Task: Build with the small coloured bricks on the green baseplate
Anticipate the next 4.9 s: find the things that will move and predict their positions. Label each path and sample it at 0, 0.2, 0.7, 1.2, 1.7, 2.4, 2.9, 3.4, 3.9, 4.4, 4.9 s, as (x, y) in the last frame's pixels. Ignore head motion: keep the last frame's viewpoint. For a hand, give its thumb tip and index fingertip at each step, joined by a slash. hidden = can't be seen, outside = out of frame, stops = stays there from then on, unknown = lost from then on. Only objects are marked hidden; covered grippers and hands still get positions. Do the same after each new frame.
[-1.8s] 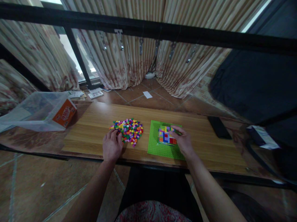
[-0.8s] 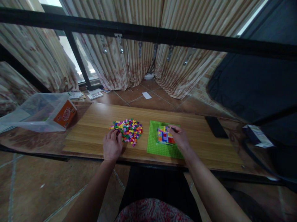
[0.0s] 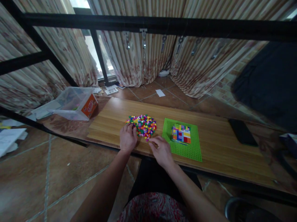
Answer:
small light pink brick: (148, 139) (146, 139) (148, 136) (189, 132) (186, 127) (186, 128) hidden hidden hidden hidden hidden
small pale yellow brick: hidden hidden hidden hidden hidden hidden hidden hidden (151, 134) (160, 139) (168, 141)
right hand: (151, 143)/(147, 142) (147, 142)/(145, 142) (150, 139)/(146, 138) (190, 132)/(186, 132) (187, 128)/(184, 128) (184, 129)/(185, 125) (195, 127)/(196, 125) (159, 138)/(155, 137) (152, 135)/(149, 136) (161, 139)/(158, 140) (170, 142)/(166, 141)

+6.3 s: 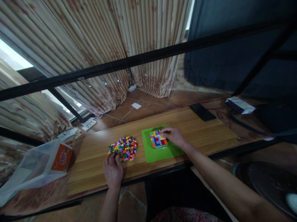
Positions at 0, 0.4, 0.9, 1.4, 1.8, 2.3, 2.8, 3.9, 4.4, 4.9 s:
left hand: (117, 157)/(116, 154) (117, 157)/(116, 153) (117, 157)/(116, 153) (117, 156)/(117, 153) (117, 157)/(116, 153) (114, 158)/(114, 154) (141, 141)/(140, 138) (108, 149)/(112, 143) (113, 148)/(116, 145) (113, 143)/(113, 143)
right hand: (161, 134)/(161, 133) (174, 139)/(172, 137) (173, 140)/(171, 139) (172, 141)/(171, 140) (172, 141)/(169, 141) (173, 136)/(171, 136) (163, 128)/(162, 132) (153, 132)/(156, 131) (154, 129)/(156, 132) (158, 124)/(158, 126)

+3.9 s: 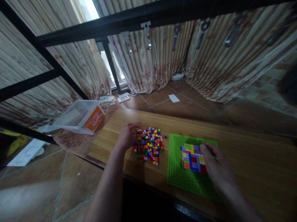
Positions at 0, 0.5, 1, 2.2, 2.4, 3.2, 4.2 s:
small magenta brick: hidden hidden (142, 130) (211, 144) (213, 147) (205, 151) (204, 149)
left hand: (134, 133)/(139, 128) (139, 134)/(143, 132) (143, 130)/(142, 130) (197, 143)/(196, 143) (184, 139)/(184, 137) (186, 147)/(188, 143) (186, 147)/(187, 142)
right hand: (202, 146)/(202, 144) (205, 144)/(202, 146) (219, 140)/(215, 142) (219, 148)/(211, 145) (220, 150)/(213, 152) (207, 154)/(204, 152) (206, 148)/(204, 152)

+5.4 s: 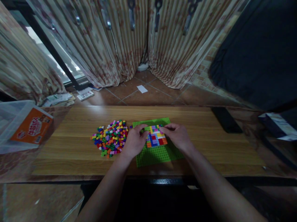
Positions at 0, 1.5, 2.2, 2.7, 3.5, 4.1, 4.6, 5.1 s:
small pink brick: hidden hidden (128, 131) (145, 127) (163, 127) stops
left hand: (147, 132)/(149, 127) (126, 138)/(131, 139) (124, 138)/(129, 140) (143, 128)/(145, 129) (157, 126)/(155, 121) (146, 128)/(147, 125) (147, 128)/(149, 126) (147, 129)/(150, 129)
right hand: (160, 128)/(161, 130) (164, 124)/(164, 129) (165, 123)/(164, 127) (165, 122)/(163, 124) (164, 128)/(162, 127) (163, 130)/(162, 129) (165, 128)/(162, 129) (162, 128)/(162, 127)

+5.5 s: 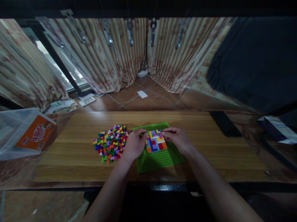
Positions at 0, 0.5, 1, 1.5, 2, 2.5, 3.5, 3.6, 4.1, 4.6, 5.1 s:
small coral brick: hidden hidden hidden hidden (127, 137) (153, 143) (165, 134) (165, 134) (165, 134) hidden hidden
left hand: (147, 134)/(150, 135) (147, 132)/(149, 130) (131, 134)/(137, 132) (119, 142)/(122, 138) (125, 137)/(127, 139) (156, 145)/(156, 148) (149, 139)/(150, 138) (149, 139)/(150, 138) (149, 139)/(150, 140) (145, 137)/(147, 138) (123, 134)/(127, 132)
right hand: (161, 133)/(162, 132) (163, 131)/(162, 135) (166, 132)/(164, 135) (165, 132)/(164, 133) (166, 128)/(166, 128) (154, 146)/(148, 142) (165, 134)/(165, 134) (165, 135)/(165, 134) (163, 134)/(166, 134) (168, 131)/(170, 133) (169, 129)/(170, 131)

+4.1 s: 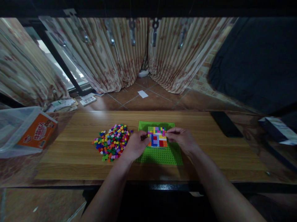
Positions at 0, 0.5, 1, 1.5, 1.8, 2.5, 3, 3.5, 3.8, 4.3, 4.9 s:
small lilac brick: hidden hidden hidden hidden (153, 132) (161, 134) (171, 133) (166, 134) (165, 134) (166, 134) hidden
left hand: (150, 139)/(151, 139) (145, 136)/(148, 137) (124, 133)/(128, 131) (132, 131)/(134, 133) (152, 135)/(154, 134) (162, 137)/(162, 136) (148, 132)/(148, 131) (149, 135)/(150, 135) (149, 136)/(150, 136) (150, 136)/(150, 137) (134, 133)/(138, 132)
right hand: (164, 134)/(166, 134) (169, 131)/(170, 132) (170, 128)/(170, 131) (171, 127)/(172, 131) (166, 131)/(165, 129) (162, 136)/(161, 133) (171, 133)/(171, 134) (165, 135)/(166, 135) (165, 135)/(167, 135) (165, 136)/(167, 136) (171, 130)/(171, 133)

